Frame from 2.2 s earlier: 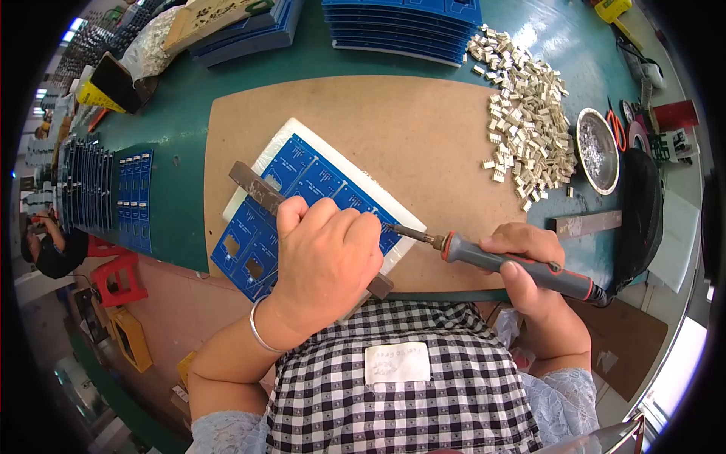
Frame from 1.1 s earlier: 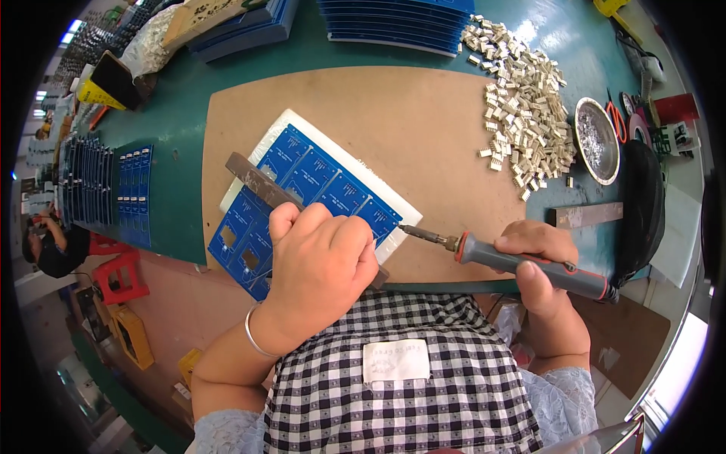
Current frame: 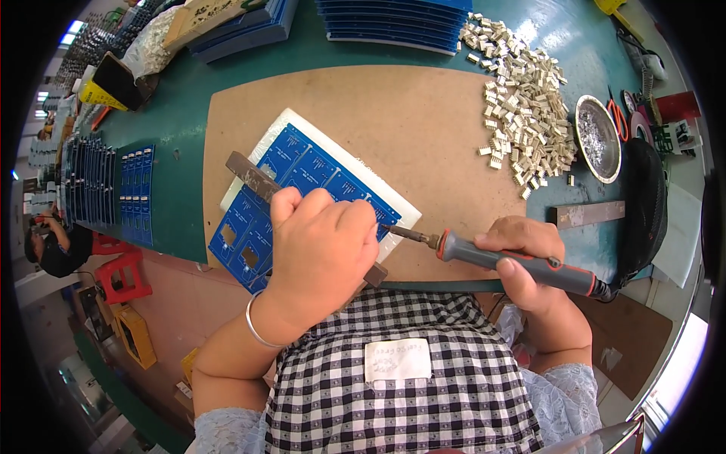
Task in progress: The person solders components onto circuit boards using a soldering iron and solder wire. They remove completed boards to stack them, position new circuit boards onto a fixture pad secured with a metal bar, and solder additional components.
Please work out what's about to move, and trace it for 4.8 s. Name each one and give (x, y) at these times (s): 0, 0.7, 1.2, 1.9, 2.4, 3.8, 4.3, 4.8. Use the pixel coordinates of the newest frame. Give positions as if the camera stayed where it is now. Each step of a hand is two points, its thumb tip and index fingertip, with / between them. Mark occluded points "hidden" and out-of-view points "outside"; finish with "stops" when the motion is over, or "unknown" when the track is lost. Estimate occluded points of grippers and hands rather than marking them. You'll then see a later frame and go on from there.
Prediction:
gray and orange soldering iron: (495, 259) (614, 204) (610, 177) (608, 193) stops
dark metal bar: (263, 186) (263, 186) (263, 186) (279, 213) (462, 158) (455, 179) stops
blue circuit board panel: (304, 184) (304, 184) (304, 184) (276, 247) (112, 230) (134, 197) stops
white foam pad with brown backing: (328, 148) (328, 148) (328, 148) (328, 148) (328, 148) (315, 201) (289, 204) hidden
left hand: (363, 227)/(363, 235) (194, 222)/(182, 227) (194, 264)/(215, 281) (286, 272)/(300, 261) (107, 251)/(92, 235) (122, 237)/(135, 247) unknown
right hand: (496, 265)/(481, 241) (623, 220)/(613, 212) (625, 210)/(608, 175) (316, 203)/(280, 163) (472, 166)/(460, 122) (355, 286)/(308, 249) (361, 248)/(333, 221) unknown

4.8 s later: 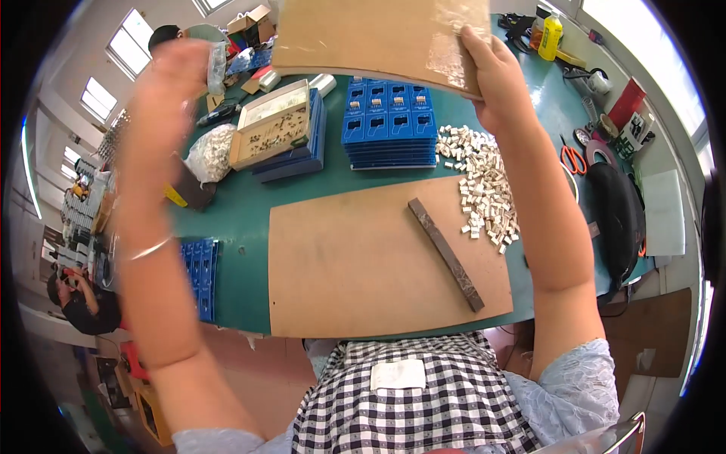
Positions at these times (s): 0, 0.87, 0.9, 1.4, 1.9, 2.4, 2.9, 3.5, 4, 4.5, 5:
dark metal bar: (447, 253) (447, 253) (447, 253) (447, 253) (447, 253) (447, 253) (447, 253) (379, 255) (368, 280) (360, 302) (356, 296)
blue circuit board panel: (389, 110) (392, 123) (391, 121) (298, 256) (281, 328) (325, 288) (359, 305) stops
white foam pad with brown backing: (380, 40) (393, 86) (392, 83) (282, 180) (278, 268) (361, 244) (378, 251) stops
thin solder wire: hidden (331, 189) (331, 188) hidden hidden hidden (303, 318) (303, 319) (311, 326) (321, 334) (332, 342)
left hand: (182, 56)/(198, 48) (345, 85)/(349, 96) (343, 83)/(349, 93) (242, 219)/(259, 194) (251, 304)/(264, 273) (307, 280)/(322, 243) (381, 320)/(397, 299) (381, 319)/(397, 300) (369, 317)/(371, 307) (334, 307)/(339, 297) (320, 340)/(317, 335)
right hand: (463, 28)/(454, 31) (423, 78)/(433, 78) (423, 76)/(433, 76) (329, 169)/(354, 136) (288, 260)/(286, 217) (332, 283)/(343, 246) (424, 350)/(418, 348) (410, 294)/(407, 266) (390, 305)/(381, 280) (578, 238)/(560, 227) (575, 255)/(567, 257)

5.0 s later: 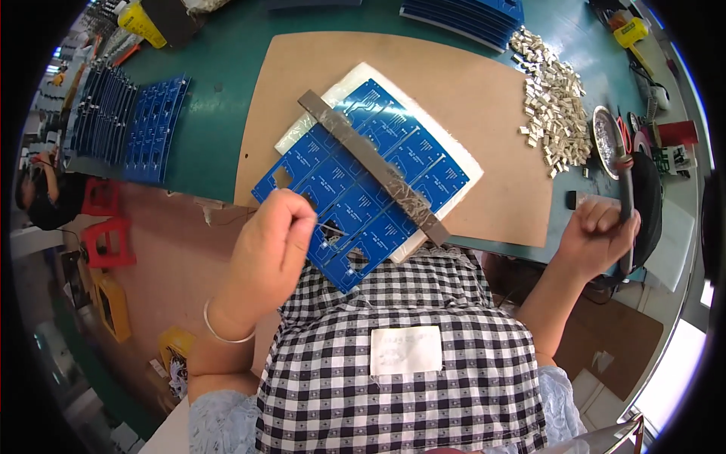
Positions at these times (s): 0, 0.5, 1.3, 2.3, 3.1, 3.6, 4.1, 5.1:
gray and orange soldering iron: (626, 199) (521, 282) (491, 282) (491, 270) (498, 268) (500, 290) (493, 285) (502, 272)
thin solder wire: (329, 227) (376, 237) (391, 236) (394, 230) (369, 233) (395, 251) (393, 247) (374, 239)
left hand: (311, 220)/(308, 211) (352, 245)/(354, 241) (368, 244)/(374, 245) (374, 236)/(378, 237) (357, 239)/(357, 230) (368, 251)/(370, 262) (367, 246)/(371, 257) (357, 241)/(355, 248)
right hand: (629, 224)/(622, 221) (540, 303)/(553, 275) (489, 293)/(495, 270) (493, 276)/(495, 258) (496, 278)/(499, 256) (498, 300)/(502, 278) (491, 293)/(495, 272) (504, 283)/(506, 261)

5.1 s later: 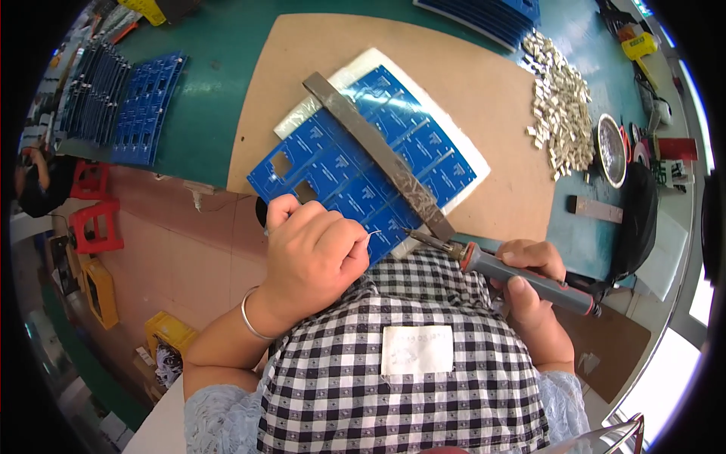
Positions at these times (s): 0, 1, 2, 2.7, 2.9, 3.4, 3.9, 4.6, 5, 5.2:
gray and orange soldering iron: (504, 272) (477, 254) (442, 212) (495, 248) (483, 244) (480, 239) (478, 229) (462, 219) stops
thin solder wire: (374, 233) (372, 211) (414, 262) (346, 215) (349, 213) (350, 211) (350, 204) (333, 196) stops
left hand: (355, 234)/(354, 242) (353, 214)/(350, 226) (394, 264)/(393, 259) (314, 229)/(309, 231) (316, 230)/(312, 231) (316, 230)/(313, 230) (317, 220)/(314, 223) (302, 218)/(299, 220) (308, 215)/(303, 221) (309, 213)/(303, 221)
right hand: (505, 284)/(508, 261) (478, 268)/(482, 240) (419, 278)/(434, 247) (511, 260)/(495, 233) (496, 254)/(485, 230) (493, 248)/(482, 225) (492, 236)/(478, 213) (472, 229)/(461, 204) stops

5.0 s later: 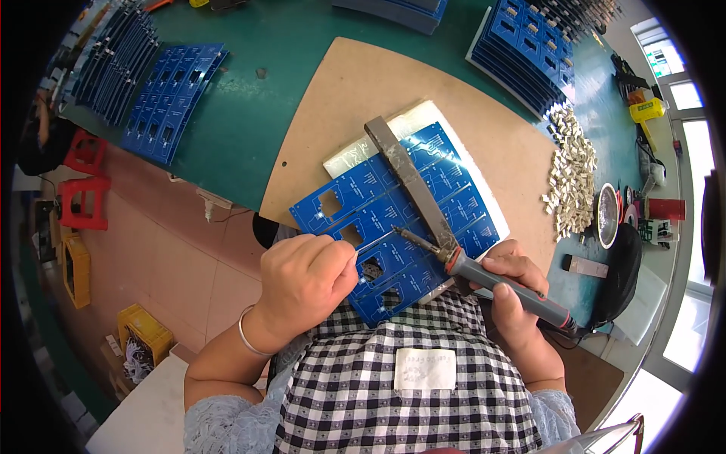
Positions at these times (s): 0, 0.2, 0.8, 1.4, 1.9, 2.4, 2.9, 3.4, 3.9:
gray and orange soldering iron: (484, 278) (485, 278) (485, 271) (484, 270) (482, 264) (480, 258) (469, 248) (466, 248) (465, 244)
thin solder wire: (375, 241) (376, 238) (374, 232) (381, 226) (380, 222) (379, 215) (366, 209) (365, 206) (364, 201)
left hand: (343, 254)/(342, 261) (344, 252)/(342, 260) (346, 243)/(342, 254) (352, 242)/(351, 245) (348, 235)/(350, 241) (350, 230)/(346, 238) (336, 226)/(332, 236) (338, 220)/(331, 231) (341, 216)/(334, 224)
right hand: (493, 288)/(484, 265) (492, 288)/(483, 264) (494, 282)/(484, 258) (490, 280)/(483, 258) (488, 275)/(481, 254) (487, 269)/(479, 247) (479, 264)/(473, 238) (474, 257)/(468, 236) (474, 255)/(466, 232)

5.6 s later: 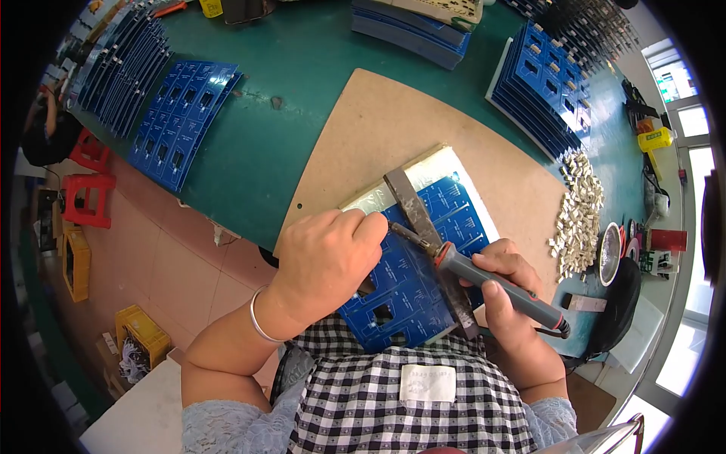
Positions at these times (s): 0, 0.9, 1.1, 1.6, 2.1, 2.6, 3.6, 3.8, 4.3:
gray and orange soldering iron: (476, 276) (562, 252) (569, 235) (550, 224) (536, 249) (531, 250) (536, 242) stops
thin solder wire: hidden (379, 219) (376, 197) (416, 213) (445, 213) (441, 212) (448, 196) stops
left hand: (364, 234)/(359, 242) (357, 231)/(354, 227) (352, 210)/(349, 208) (385, 224)/(386, 222) (414, 221)/(418, 227) (415, 214)/(418, 220) (420, 205)/(427, 205) (419, 205)/(426, 206) (427, 202)/(433, 203)
right hand: (479, 284)/(474, 261) (582, 263)/(566, 235) (580, 245)/(569, 219) (568, 227)/(551, 212) (534, 256)/(528, 236) (530, 256)/(524, 238) (534, 244)/(525, 228) stops

